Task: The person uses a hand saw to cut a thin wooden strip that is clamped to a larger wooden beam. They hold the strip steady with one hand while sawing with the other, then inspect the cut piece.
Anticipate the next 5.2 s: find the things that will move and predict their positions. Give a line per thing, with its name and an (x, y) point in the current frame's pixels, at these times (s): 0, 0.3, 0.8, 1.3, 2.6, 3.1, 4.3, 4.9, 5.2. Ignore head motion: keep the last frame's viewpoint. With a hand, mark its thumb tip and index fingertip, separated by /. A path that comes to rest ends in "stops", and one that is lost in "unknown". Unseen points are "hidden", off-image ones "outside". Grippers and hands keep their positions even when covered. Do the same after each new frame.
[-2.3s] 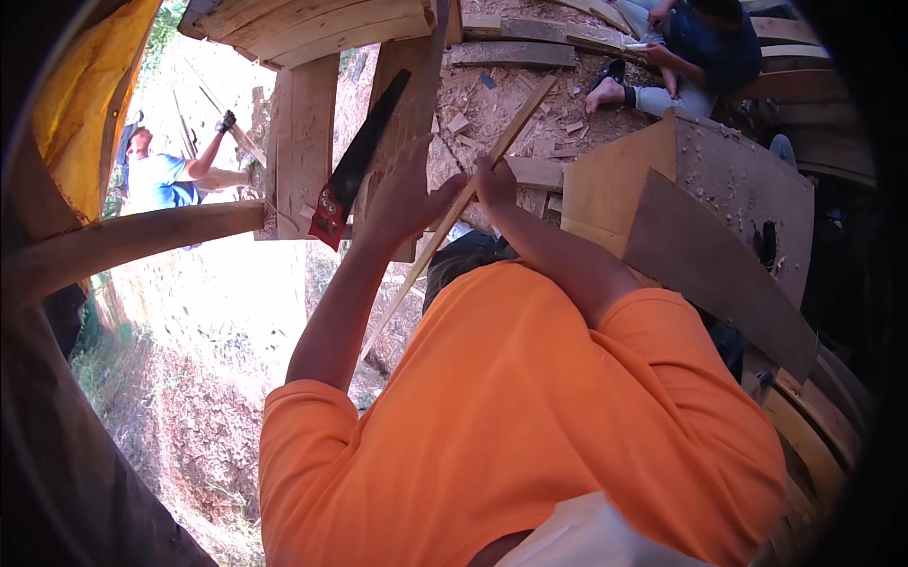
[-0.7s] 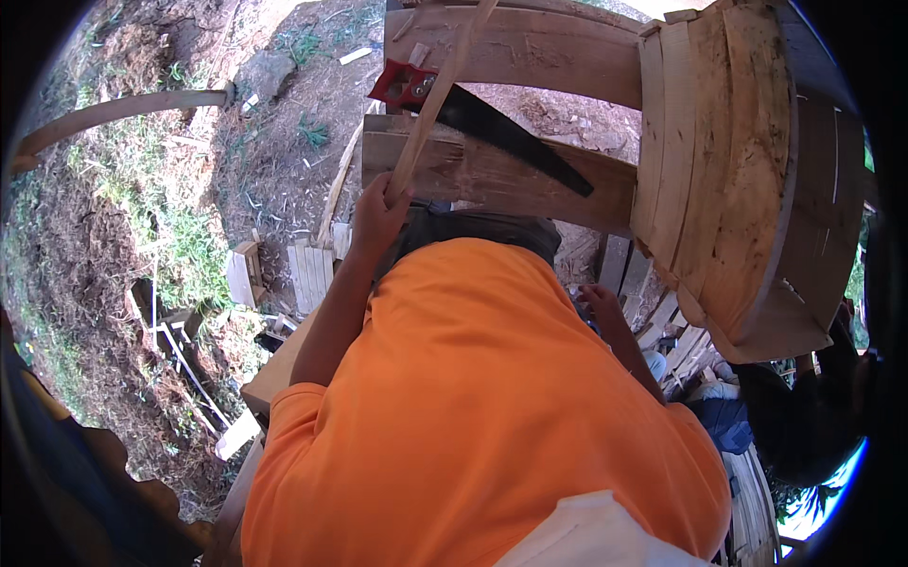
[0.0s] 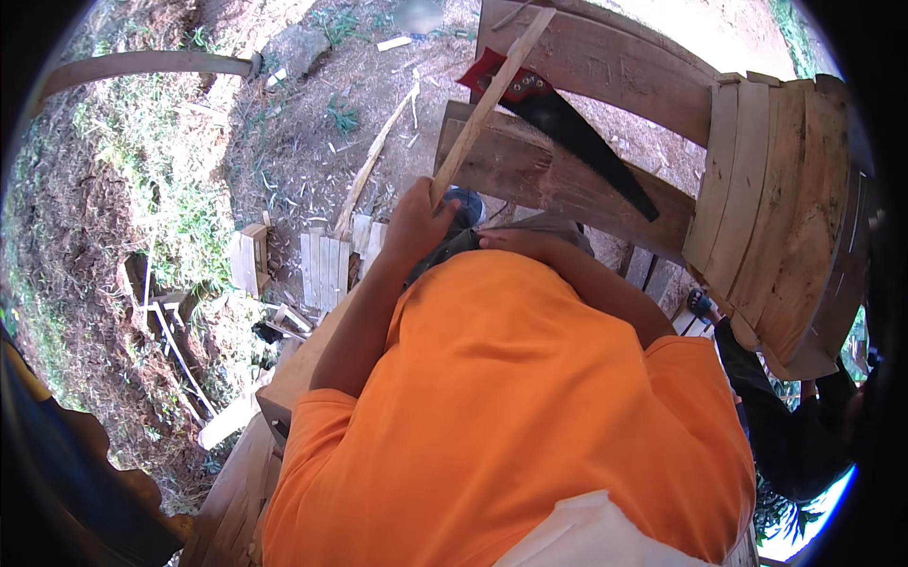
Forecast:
thin wooden strip: (490, 99) (482, 96) (552, 111) (539, 76) (396, 67) (445, 45) (494, 153) (538, 188) (538, 216)
hand saw with red handle: (560, 123) (560, 123) (560, 123) (560, 123) (742, 184) (779, 357) (743, 319) (744, 333) (742, 326)
left hand: (453, 203)/(431, 198) (466, 205)/(442, 199) (533, 210)/(503, 200) (524, 182)/(503, 174) (424, 73)/(403, 72) (400, 0)/outside (493, 152)/(474, 140) (527, 196)/(524, 190) (531, 223)/(524, 218)
right hand: (481, 243)/(479, 235) (507, 248)/(508, 240) (619, 271)/(616, 268) (605, 200)/(588, 203) (754, 220)/(742, 185) (811, 433)/(831, 326) (774, 399)/(780, 326) (760, 400)/(763, 355) (764, 398)/(767, 355)

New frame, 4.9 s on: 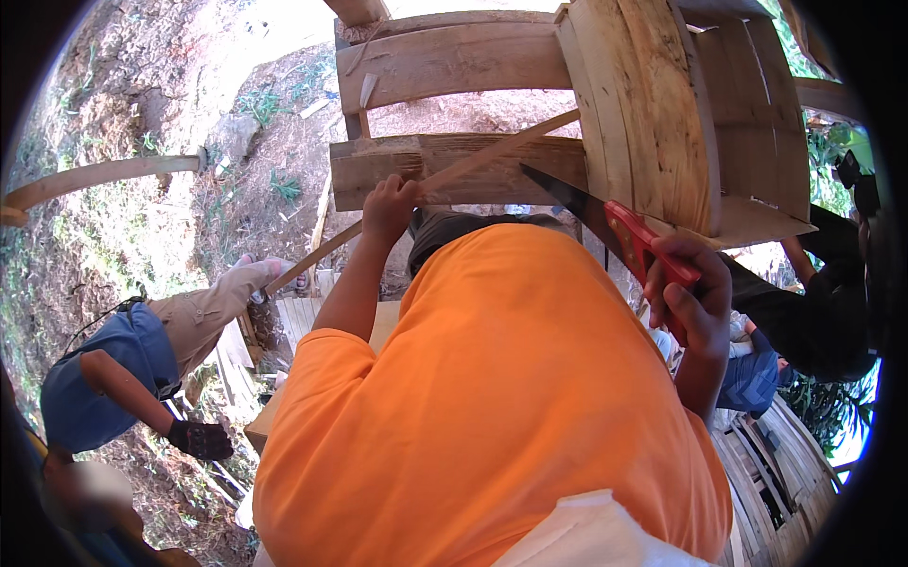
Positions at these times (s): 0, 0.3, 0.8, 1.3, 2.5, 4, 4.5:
thin wooden strip: (423, 187) (430, 211) (437, 208) (447, 187) (459, 169) (462, 122) (462, 122)
hand saw with red handle: (607, 223) (598, 218) (593, 176) (565, 134) (496, 130) (502, 96) (496, 105)
left hand: (415, 197)/(411, 193) (427, 219)/(418, 217) (438, 218)/(428, 215) (456, 192)/(444, 193) (465, 179)/(452, 175) (467, 126)/(454, 127) (469, 126)/(454, 126)
right hand: (671, 289)/(657, 240) (676, 285)/(655, 236) (696, 238)/(673, 163) (659, 149)/(637, 96) (566, 123)/(542, 95) (571, 101)/(550, 72) (570, 111)/(548, 81)

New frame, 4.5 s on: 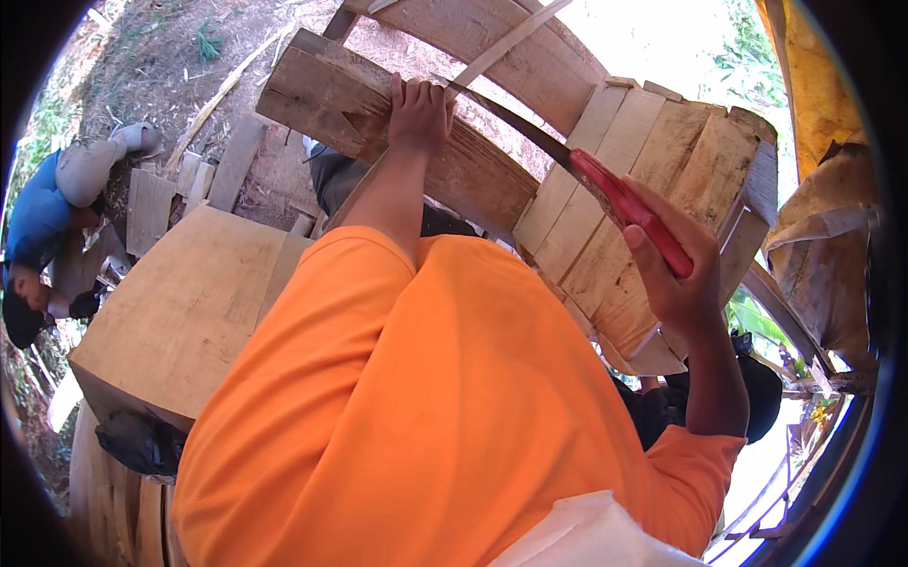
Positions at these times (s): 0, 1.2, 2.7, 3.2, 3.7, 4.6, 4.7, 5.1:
hand saw with red handle: (567, 157) (557, 133) (470, 80) (481, 90) (542, 132) (549, 115) (566, 107) (553, 127)
right hand: (632, 229)/(631, 183) (626, 204)/(620, 154) (512, 113)/(512, 89) (527, 128)/(525, 102) (600, 189)/(598, 150) (602, 174)/(601, 137) (608, 165)/(606, 130) (590, 183)/(585, 140)

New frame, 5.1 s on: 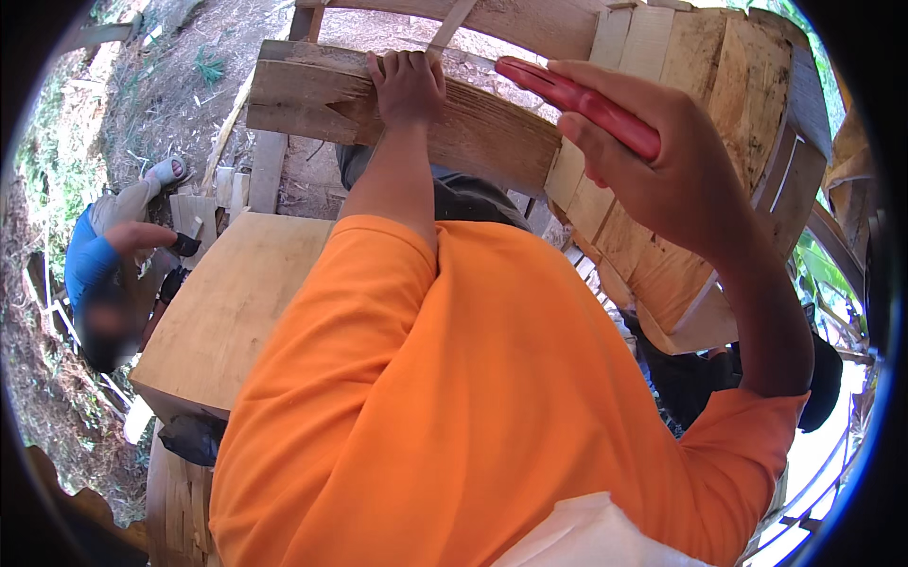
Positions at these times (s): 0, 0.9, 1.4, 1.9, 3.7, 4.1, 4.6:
thin wooden strip: (434, 52) (415, 52) (430, 49) (426, 54) (438, 57) stops
hand saw with red handle: (498, 67) (570, 99) (527, 96) (538, 93) (428, 32) (414, 32) (414, 44)
right hand: (565, 125)/(549, 71) (600, 129)/(600, 129) (594, 151)/(583, 104) (606, 136)/(597, 87) (492, 58)/(484, 27) (460, 49)/(457, 26) (463, 67)/(457, 42)

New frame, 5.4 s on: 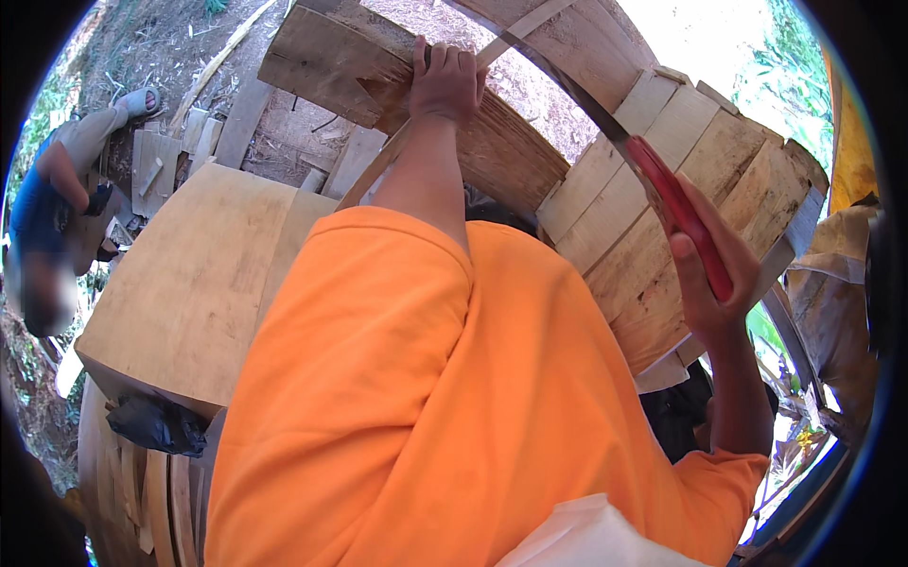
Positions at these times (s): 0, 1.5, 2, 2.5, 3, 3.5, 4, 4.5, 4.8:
hand saw with red handle: (619, 137) (573, 125) (586, 142) (609, 144) (557, 83) (517, 74) (577, 117) (536, 87) (514, 71)
left hand: (483, 69)/(465, 61) (480, 68)/(463, 54) (455, 93)/(467, 72) stops
right hand: (674, 236)/(683, 178) (616, 188)/(619, 144) (627, 207)/(634, 165) (653, 216)/(660, 172) (616, 147)/(616, 102) (563, 115)/(563, 84) (630, 177)/(631, 135) (592, 131)/(587, 96) (565, 112)/(559, 81)

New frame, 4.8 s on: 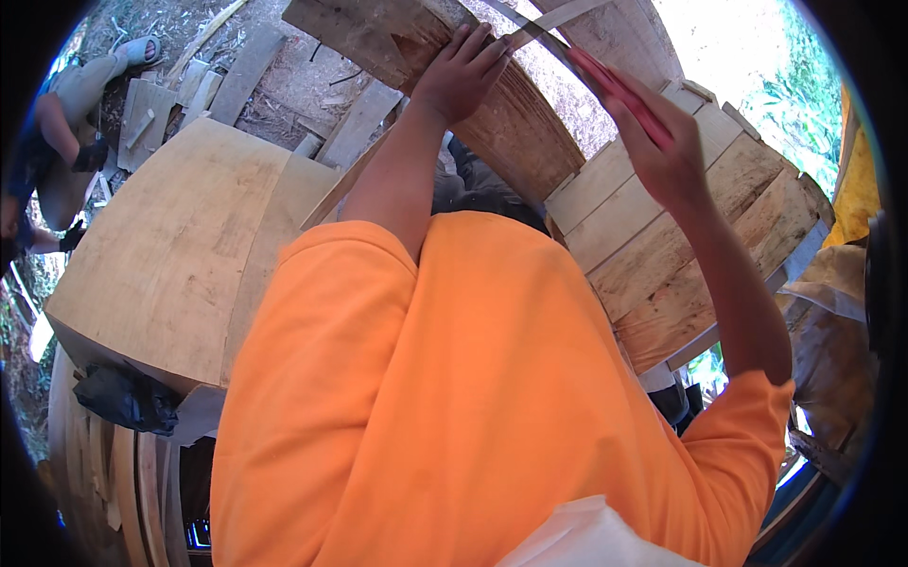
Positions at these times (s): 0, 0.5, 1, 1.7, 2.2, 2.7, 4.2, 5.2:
hand saw with red handle: (566, 55) (639, 130) (605, 89) (658, 159) (590, 69) (547, 32) (651, 139) (564, 50)
right hand: (613, 105)/(607, 74) (686, 196)/(686, 153) (653, 146)/(652, 111) (704, 233)/(706, 191) (636, 113)/(633, 84) (560, 33)/(549, 15) (695, 208)/(697, 169) (585, 80)/(580, 56)

